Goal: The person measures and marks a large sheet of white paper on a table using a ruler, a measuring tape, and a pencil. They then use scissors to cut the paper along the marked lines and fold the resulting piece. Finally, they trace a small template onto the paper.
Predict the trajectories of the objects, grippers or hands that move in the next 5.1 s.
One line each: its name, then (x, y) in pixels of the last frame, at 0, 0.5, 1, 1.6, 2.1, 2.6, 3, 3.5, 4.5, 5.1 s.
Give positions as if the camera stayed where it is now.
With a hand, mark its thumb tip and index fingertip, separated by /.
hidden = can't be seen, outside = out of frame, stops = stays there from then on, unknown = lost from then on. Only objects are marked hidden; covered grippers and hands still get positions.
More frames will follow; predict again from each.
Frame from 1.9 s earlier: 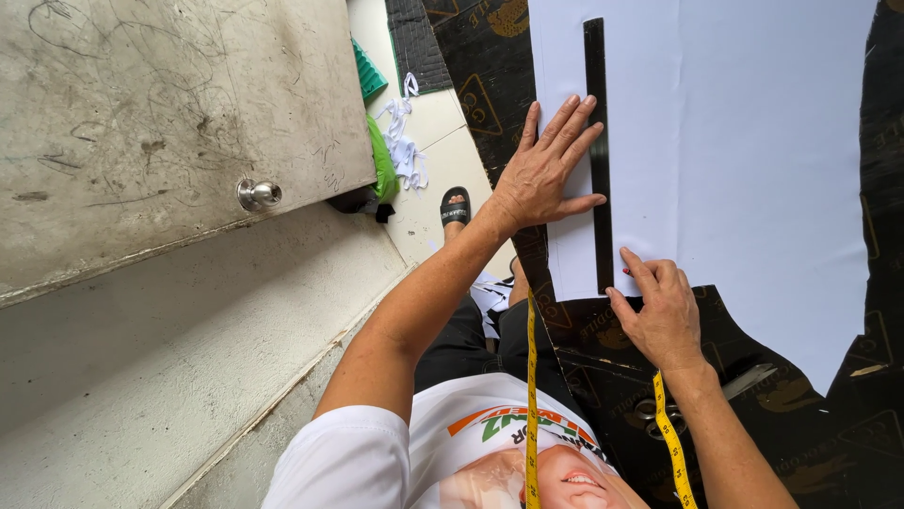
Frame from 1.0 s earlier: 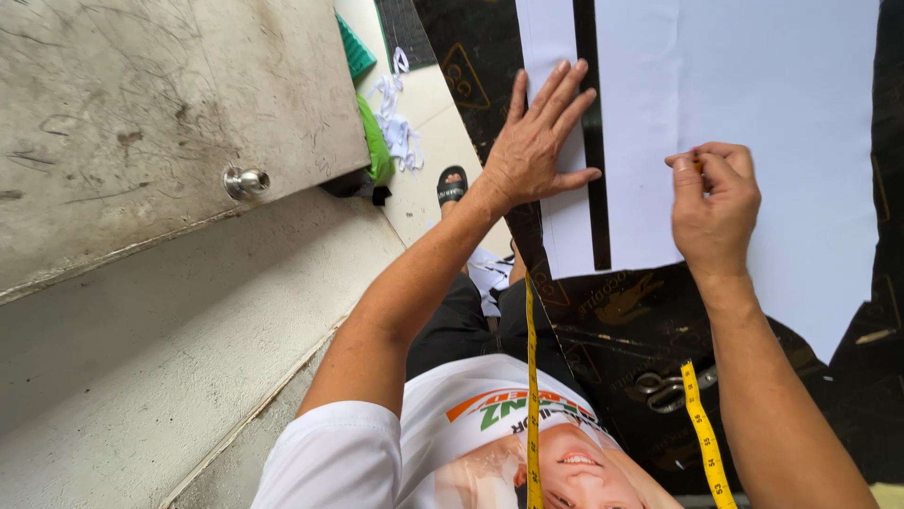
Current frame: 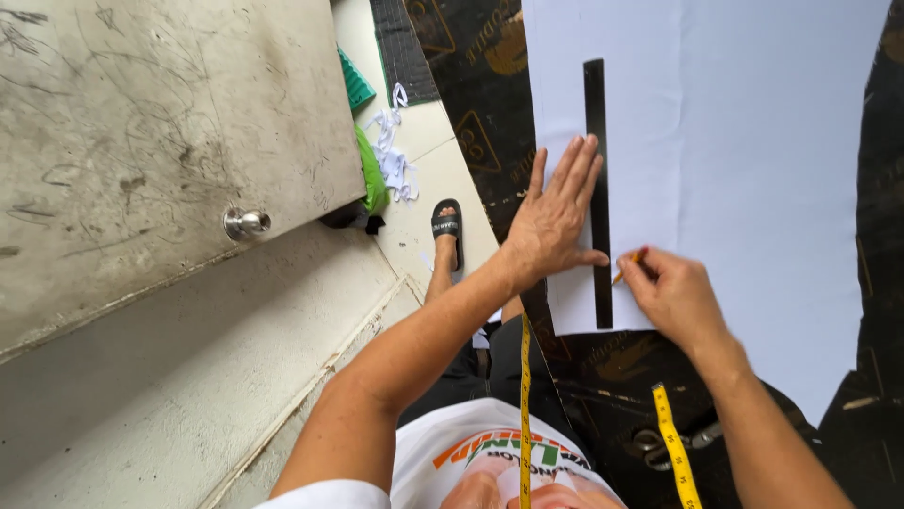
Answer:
long dark ruler: (599, 194) (602, 198) (594, 42) (600, 53) (602, 61) outside (601, 1) outside outside (605, 8)
yellow pencil: (630, 267) outside (677, 202) (673, 247) (676, 247) (675, 245) (679, 240) (682, 240) (684, 237) (718, 220)
left hand: (607, 267)/(600, 158) (607, 261)/(602, 153) (600, 108)/outside (607, 13)/outside (611, 111)/outside (609, 68)/outside (602, 70)/outside (604, 61)/outside (605, 54)/outside (606, 81)/outside
right hand: (623, 261)/(627, 271) outside (678, 201)/(671, 186) (652, 253)/(655, 233) (638, 251)/(660, 235) (640, 254)/(658, 233) (646, 249)/(662, 226) (648, 250)/(665, 224) (649, 249)/(666, 224) (671, 233)/(704, 199)

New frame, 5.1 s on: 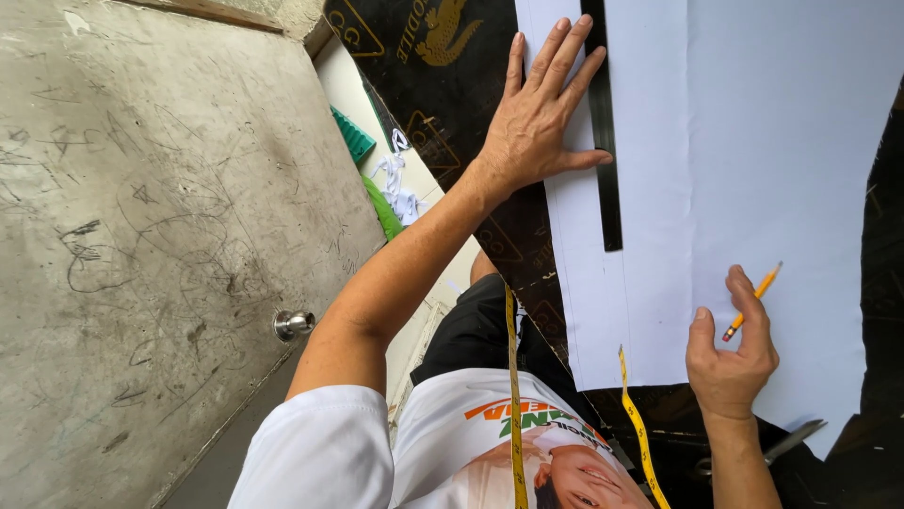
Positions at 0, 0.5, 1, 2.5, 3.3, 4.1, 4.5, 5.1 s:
long dark ruler: (602, 102) (600, 107) (601, 84) (605, 162) (642, 375) (630, 340) (649, 330) (662, 332)
yellow pencil: (753, 300) (726, 284) (661, 169) hidden (539, 437) (548, 421) (560, 427) (608, 437)
large white sheet with curved edge: (720, 177) (720, 177) (720, 177) (756, 279) (718, 200) (711, 192) stops
left hand: (614, 161)/(603, 47) (610, 160)/(602, 47) (614, 155)/(597, 33) (573, 228)/(562, 156) (666, 184)/(710, 123) (643, 361)/(715, 335) (661, 349)/(734, 326) (667, 353)/(735, 322)
right hand: (707, 309)/(736, 281) (697, 294)/(707, 266) (643, 168)/(638, 164) (616, 288)/(624, 284) (539, 425)/(537, 420) (546, 405)/(539, 397) (558, 415)/(553, 401) (617, 434)/(602, 416)

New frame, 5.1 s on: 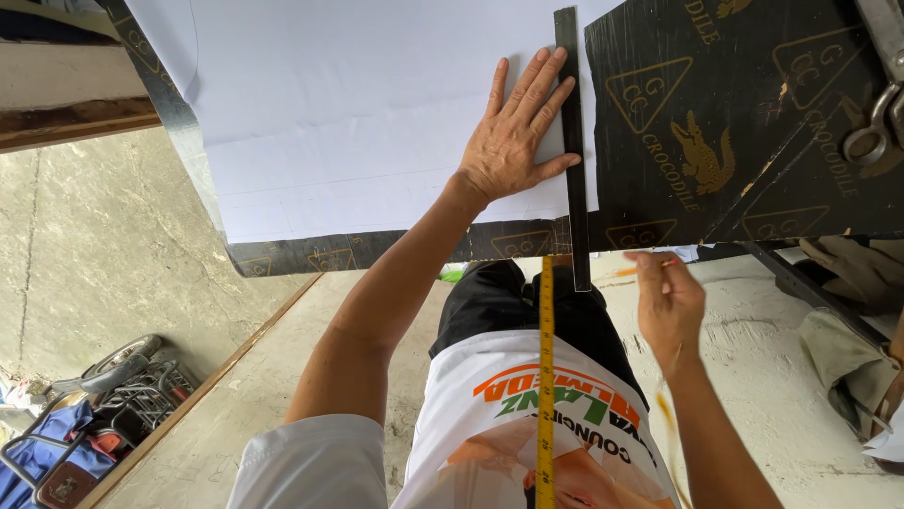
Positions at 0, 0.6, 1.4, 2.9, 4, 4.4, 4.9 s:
long dark ruler: (573, 148) (577, 149) (579, 149) (784, 28) stops
yellow pencil: (647, 267) (610, 97) (606, 99) (717, 167) (730, 168) stops
left hand: (586, 158)/(573, 78) (589, 158)/(574, 75) (589, 159)/(574, 75) (442, 333)/(431, 311) (338, 262)/(314, 235) (323, 230)/(299, 204) (324, 223)/(300, 191)
right hand: (643, 258)/(624, 257) (604, 97)/(600, 75) (600, 103)/(594, 75) (736, 175)/(736, 162) (482, 259)/(495, 225) (473, 234)/(492, 196) (467, 236)/(489, 191)

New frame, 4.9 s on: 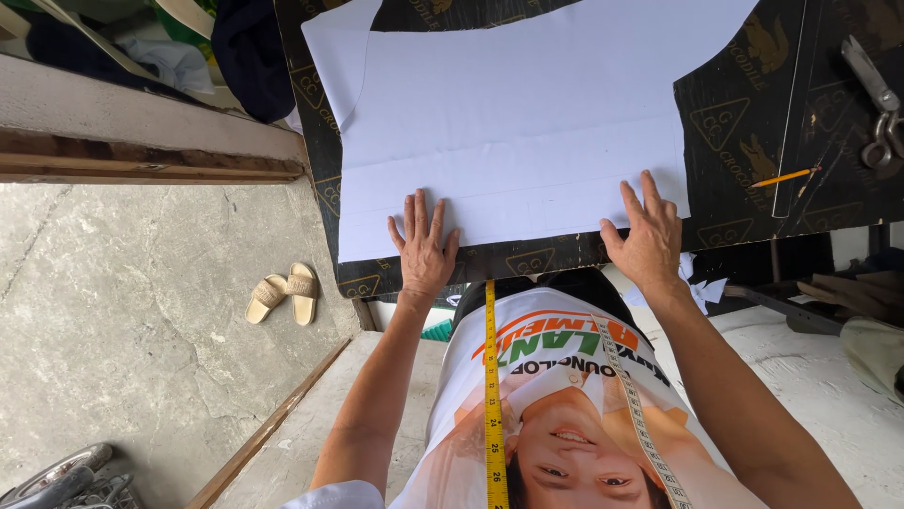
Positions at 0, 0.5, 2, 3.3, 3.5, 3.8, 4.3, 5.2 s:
large metal scissors: (881, 102) (881, 102) outside outside outside (877, 104) (877, 127) (898, 91)
left hand: (457, 229)/(442, 200) (513, 235)/(502, 205) (634, 305)/(612, 286) (633, 201)/(614, 163) (580, 209)/(563, 175) (444, 242)/(401, 230) (429, 239)/(389, 224) (445, 186)/(399, 177)
right hand: (605, 223)/(627, 183) (705, 224)/(712, 221) (898, 135)/outside (688, 207)/(685, 171) (712, 202)/(713, 166) (847, 159)/(871, 145) (840, 159)/(861, 134) (875, 150)/(881, 136)

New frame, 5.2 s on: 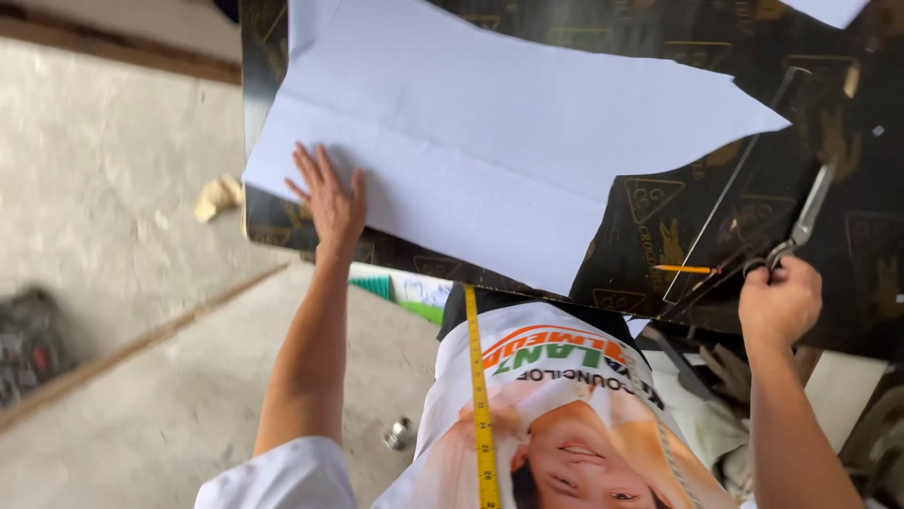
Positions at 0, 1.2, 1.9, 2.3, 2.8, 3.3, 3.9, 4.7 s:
large metal scissors: (802, 230) (658, 185) (619, 171) (609, 170) (560, 151) (436, 120) (320, 90) (511, 88)
large white sheet with curved edge: (473, 134) (473, 134) (473, 134) (483, 130) (480, 133) (461, 111) (466, 110) (517, 79)
left hand: (364, 172)/(322, 146) (589, 209)/(553, 182) (592, 202)/(556, 177) (628, 192)/(616, 162) (631, 191)/(613, 157) (621, 195)/(608, 156) (613, 192)/(601, 155) (623, 196)/(609, 152)
right hand: (768, 274)/(778, 263) (675, 219)/(710, 213) (636, 208)/(675, 199) (620, 204)/(673, 197) (582, 184)/(616, 180) (463, 157)/(503, 138) (351, 124)/(389, 111) (521, 133)/(560, 135)

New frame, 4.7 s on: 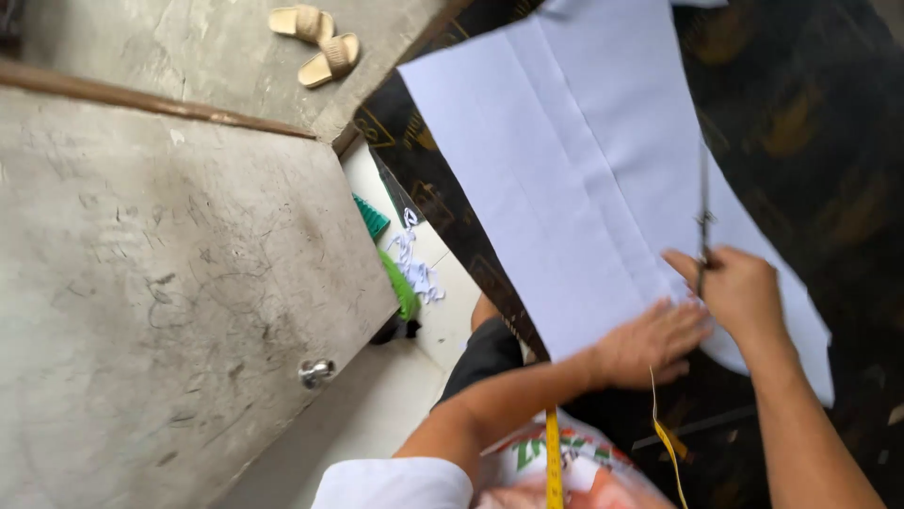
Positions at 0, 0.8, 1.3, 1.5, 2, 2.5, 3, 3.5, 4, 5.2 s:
large metal scissors: (703, 226) (786, 474) stops
rectangular white strip: hidden (558, 238) (558, 236) (561, 234) (544, 283) (557, 283) (551, 284) (552, 283) (551, 284) (522, 243)
left hand: (677, 362)/(703, 326) (509, 207)/(519, 205) (513, 206)/(521, 202) (514, 207)/(521, 205) (519, 183)/(520, 184) (546, 238)/(570, 231) (536, 304)/(568, 274) (542, 281)/(572, 247) (532, 245)/(554, 205) (467, 134)/(459, 117)
right hand: (668, 260)/(694, 289) (615, 380)/(628, 375) (594, 368)/(616, 364) (600, 368)/(614, 363) (625, 390)/(627, 385) (587, 339)/(618, 333) (581, 359)/(628, 363) (584, 355)/(641, 362) (585, 352)/(638, 362) (601, 348)/(614, 358)

